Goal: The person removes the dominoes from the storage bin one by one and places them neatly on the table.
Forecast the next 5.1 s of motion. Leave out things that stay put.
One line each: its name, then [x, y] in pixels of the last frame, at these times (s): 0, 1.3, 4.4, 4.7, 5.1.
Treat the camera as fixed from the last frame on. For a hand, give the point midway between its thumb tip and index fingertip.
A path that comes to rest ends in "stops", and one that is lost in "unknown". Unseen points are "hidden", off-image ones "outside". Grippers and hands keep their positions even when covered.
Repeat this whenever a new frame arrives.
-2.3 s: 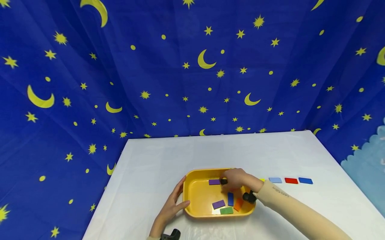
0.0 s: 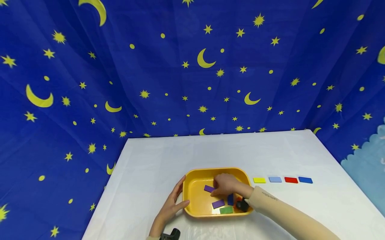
purple domino: [209, 189] [211, 184] hidden [322, 180] [322, 179]
right hand: [212, 192] [213, 184] unknown

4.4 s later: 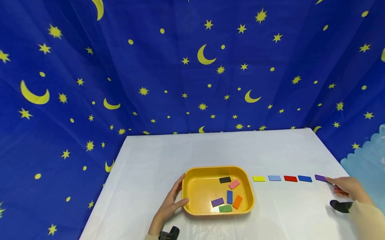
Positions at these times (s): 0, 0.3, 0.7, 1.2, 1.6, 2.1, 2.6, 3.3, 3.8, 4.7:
purple domino: [217, 202] [217, 202] [217, 202] [217, 202] [217, 202] [217, 202] [217, 202] [214, 197] [213, 197] [213, 193]

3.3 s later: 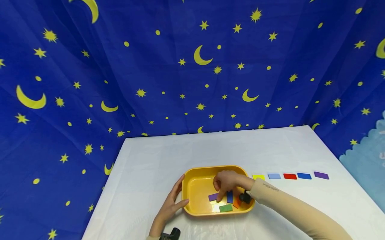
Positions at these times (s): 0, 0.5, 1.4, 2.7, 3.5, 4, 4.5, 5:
purple domino: [214, 197] [213, 196] [213, 193] [229, 169] [264, 185] [263, 189] stops
right hand: [216, 196] [216, 197] [216, 195] [233, 171] [266, 185] [266, 190] stops

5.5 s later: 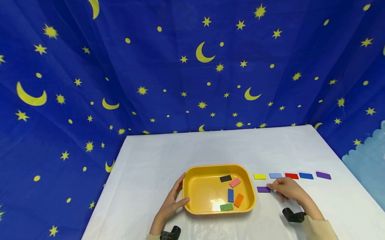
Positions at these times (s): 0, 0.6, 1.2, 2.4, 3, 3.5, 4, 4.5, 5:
black domino: [226, 178] [226, 178] [225, 179] [223, 179] [214, 184] [214, 183] [214, 185] [212, 181] [231, 163]
right hand: [269, 189] [241, 167] [226, 178] [230, 182] [217, 183] [216, 184] [217, 187] [215, 183] [234, 168]

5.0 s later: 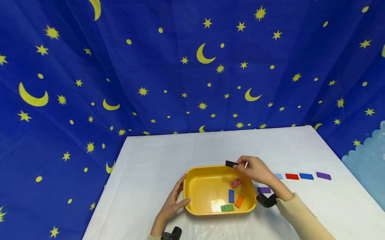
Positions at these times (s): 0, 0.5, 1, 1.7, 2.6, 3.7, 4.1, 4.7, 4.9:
black domino: [232, 164] [259, 160] [274, 178] [281, 190] stops
right hand: [234, 169] [261, 164] [277, 181] [286, 193] [287, 193] [273, 178] [236, 174] [231, 192] [231, 193]

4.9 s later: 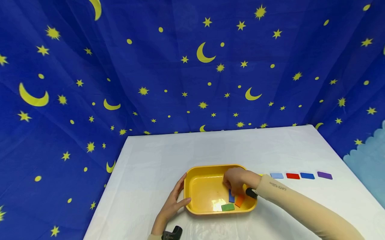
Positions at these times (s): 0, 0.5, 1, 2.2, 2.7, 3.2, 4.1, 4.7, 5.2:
blue domino: [232, 197] [221, 195] [221, 195] [219, 196] [218, 198] [215, 199] [215, 196] [239, 168] [286, 174]
right hand: [232, 193] [223, 191] [222, 190] [218, 193] [222, 197] [220, 198] [218, 198] [243, 169] [289, 175]

